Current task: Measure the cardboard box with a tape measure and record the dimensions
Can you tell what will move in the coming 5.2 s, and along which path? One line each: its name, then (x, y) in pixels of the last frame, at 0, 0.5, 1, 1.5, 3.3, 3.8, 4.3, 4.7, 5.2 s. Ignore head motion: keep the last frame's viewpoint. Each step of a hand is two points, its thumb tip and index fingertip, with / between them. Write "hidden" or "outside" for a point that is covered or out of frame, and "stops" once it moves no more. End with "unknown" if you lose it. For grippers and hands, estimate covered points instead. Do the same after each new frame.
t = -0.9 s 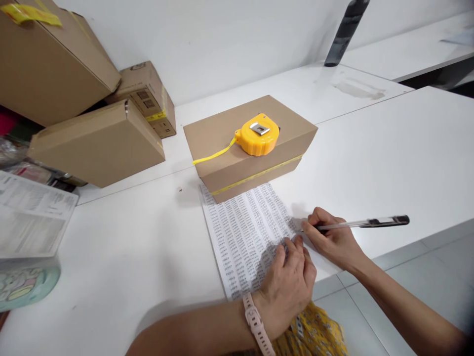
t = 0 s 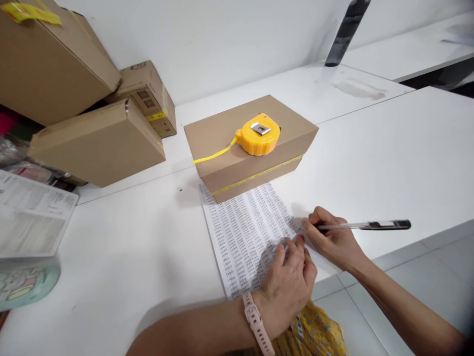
yellow tape measure: (259, 134) (259, 134) (259, 134) (251, 123) (175, 156) (272, 186) (272, 174) (272, 175) (215, 233)
black and clear pen: (360, 225) (323, 226) (320, 229) stops
left hand: (305, 270)/(304, 250) (304, 272)/(305, 249) (283, 155)/(242, 106) (266, 118)/(246, 121) (166, 148)/(172, 152) (312, 174)/(281, 176) (296, 153)/(280, 159) (298, 154)/(278, 161) (234, 240)/(207, 213)
right hand: (303, 221)/(317, 232) (317, 206)/(297, 194) (304, 119)/(287, 113) (258, 101)/(254, 114) (283, 89)/(292, 103) (218, 105)/(231, 112) (222, 108)/(229, 113) (218, 99)/(231, 106) (312, 127)/(307, 136)

